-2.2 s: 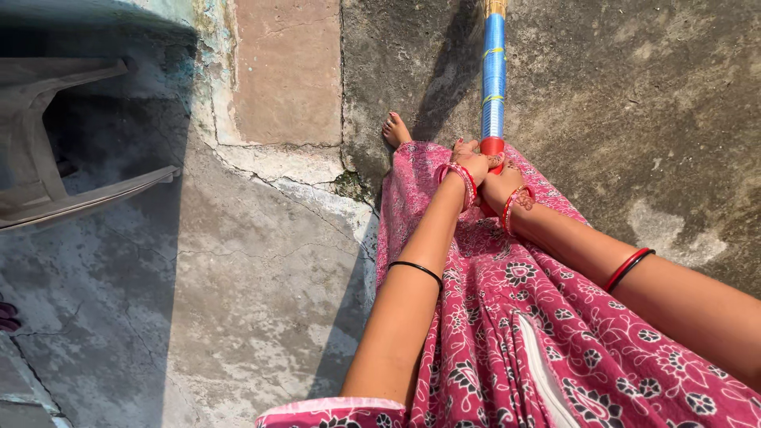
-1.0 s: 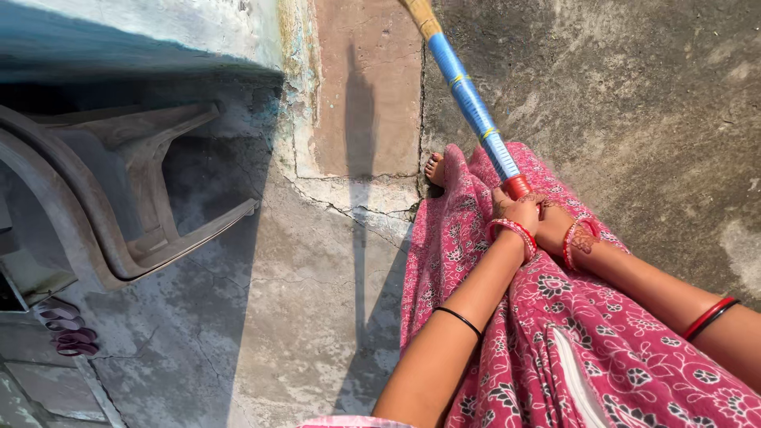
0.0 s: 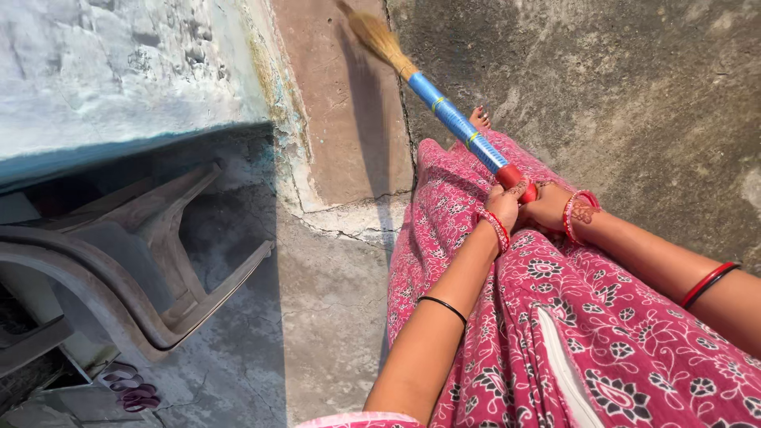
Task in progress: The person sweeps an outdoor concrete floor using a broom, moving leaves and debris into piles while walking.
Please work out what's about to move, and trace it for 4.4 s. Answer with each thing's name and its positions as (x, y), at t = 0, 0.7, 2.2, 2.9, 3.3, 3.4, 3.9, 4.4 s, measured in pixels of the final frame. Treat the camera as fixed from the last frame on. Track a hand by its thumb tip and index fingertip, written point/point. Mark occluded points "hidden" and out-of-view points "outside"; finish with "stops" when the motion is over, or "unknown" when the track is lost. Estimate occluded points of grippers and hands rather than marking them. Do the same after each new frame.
grass broom with blue and red handle: (433, 97) (502, 6) outside outside outside outside outside outside
left hand: (520, 180)/(517, 181) (559, 130)/(552, 132) (426, 69)/(421, 72) outside outside outside outside outside
right hand: (516, 212)/(523, 210) (545, 155)/(548, 154) (405, 82)/(411, 92) outside/(407, 6) outside outside outside outside

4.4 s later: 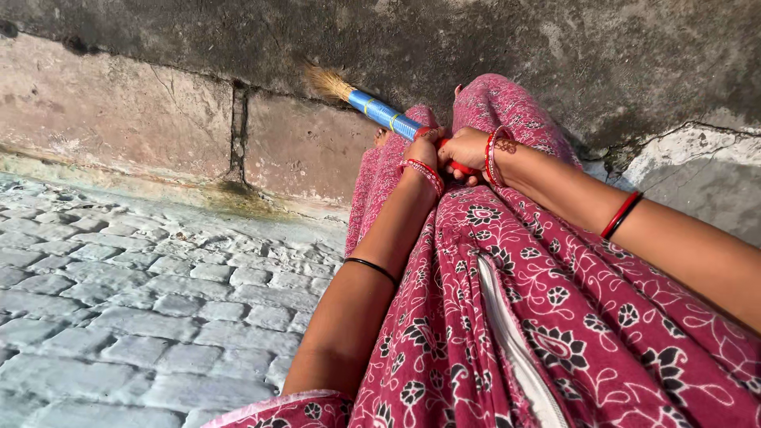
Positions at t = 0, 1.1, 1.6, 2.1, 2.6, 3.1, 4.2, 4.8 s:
grass broom with blue and red handle: (378, 112) (490, 187) (305, 28) (361, 117) (331, 19) (470, 24) outside outside
left hand: (437, 128)/(444, 130) (431, 213)/(430, 210) (314, 101)/(308, 92) (317, 137)/(323, 135) (324, 105)/(321, 93) (410, 75)/(405, 83) outside outside
right hand: (436, 161)/(442, 165) (463, 171)/(460, 178) (360, 120)/(356, 131) (301, 106)/(300, 117) (314, 58)/(310, 74) (403, 39)/(394, 64) outside outside

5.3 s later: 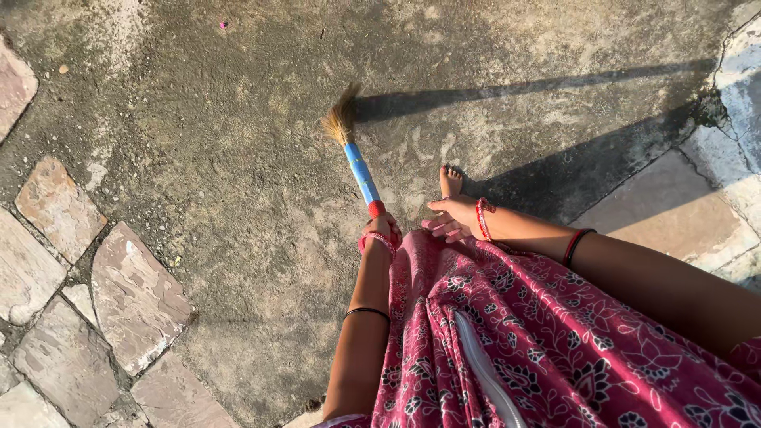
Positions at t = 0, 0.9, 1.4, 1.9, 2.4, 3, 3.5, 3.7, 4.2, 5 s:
grass broom with blue and red handle: (357, 164) (402, 138) (445, 74) (340, 88) (443, 33) outside (434, 20) (335, 2) outside outside
left hand: (390, 217)/(389, 221) (436, 212)/(437, 212) (440, 164)/(446, 172) (370, 149)/(369, 150) (427, 113)/(430, 121) (384, 99)/(383, 98) (425, 101)/(418, 101) (373, 74)/(366, 75) (482, 34)/(483, 37) (436, 16)/(434, 19)
right hand: (429, 205)/(430, 218) (409, 205)/(421, 200) (432, 131)/(445, 145) (379, 113)/(384, 124) (411, 93)/(415, 112) (412, 54)/(416, 76) (436, 67)/(442, 87) (427, 44)/(431, 65) (453, 4)/(455, 15) outside

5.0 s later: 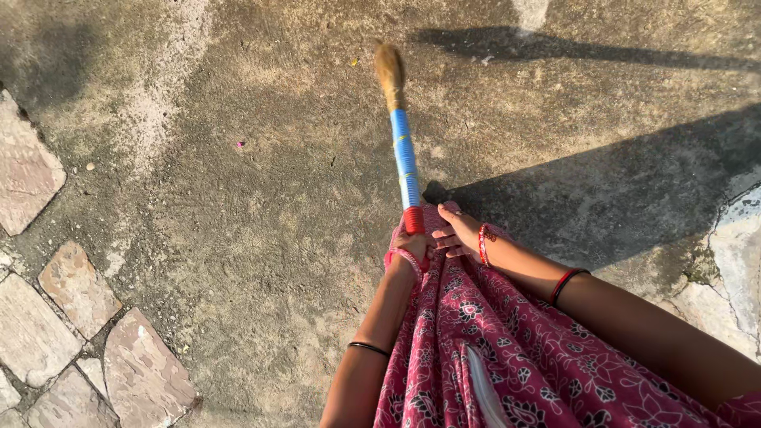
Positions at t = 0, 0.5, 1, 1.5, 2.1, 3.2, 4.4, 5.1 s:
grass broom with blue and red handle: (402, 138) (350, 148) (431, 82) (353, 93) (548, 68) (433, 14) outside outside
left hand: (431, 237)/(429, 241) (386, 215)/(379, 218) (432, 192)/(434, 194) (395, 153)/(388, 154) (515, 139)/(513, 141) (449, 86)/(442, 87) outside (490, 11)/(500, 9)
right hand: (442, 208)/(444, 214) (437, 186)/(439, 197) (422, 153)/(423, 168) (464, 117)/(471, 126) (505, 118)/(511, 139) (463, 33)/(463, 55) outside outside

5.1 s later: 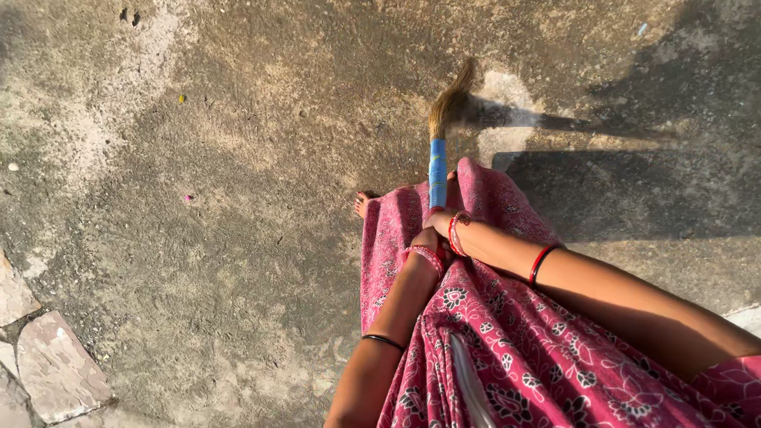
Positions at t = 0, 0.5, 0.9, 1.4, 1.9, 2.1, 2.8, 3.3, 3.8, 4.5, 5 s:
grass broom with blue and red handle: (438, 159) (288, 128) (409, 115) (302, 89) (424, 42) (355, 57) outside outside outside outside outside
left hand: (438, 223)/(445, 229) (358, 211)/(363, 213) (394, 186)/(395, 193) (353, 151)/(356, 150) (404, 126)/(411, 130) (374, 125)/(382, 127) (388, 72)/(391, 79) (255, 22)/(266, 16) (345, 26)/(342, 34) outside outside
right hand: (425, 221)/(431, 225) (326, 213)/(331, 208) (377, 183)/(380, 188) (329, 149)/(338, 149) (390, 119)/(399, 123) (357, 129)/(371, 123) (371, 56)/(385, 63) (224, 18)/(236, 13) outside outside outside

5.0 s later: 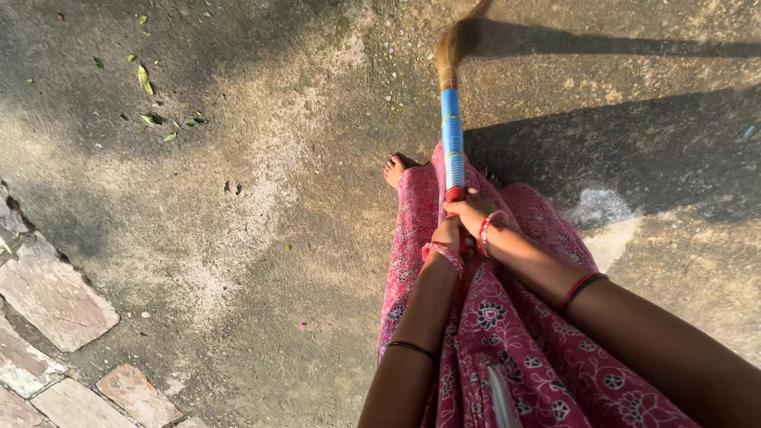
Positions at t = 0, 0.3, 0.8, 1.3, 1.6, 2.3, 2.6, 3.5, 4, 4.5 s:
grass broom with blue and red handle: (451, 117) (337, 111) (516, 31) (448, 35) outside outside outside outside outside outside
left hand: (459, 210)/(466, 221) (391, 206)/(403, 207) (466, 154)/(471, 173) (494, 135)/(503, 128) (545, 112)/(554, 125) (400, 86)/(409, 93) (393, 97)/(395, 94) outside outside outside
right hand: (445, 203)/(456, 200) (376, 201)/(378, 186) (467, 133)/(477, 125) (489, 123)/(486, 106) (556, 85)/(557, 75) (382, 69)/(390, 55) (364, 74)/(368, 54) outside outside outside

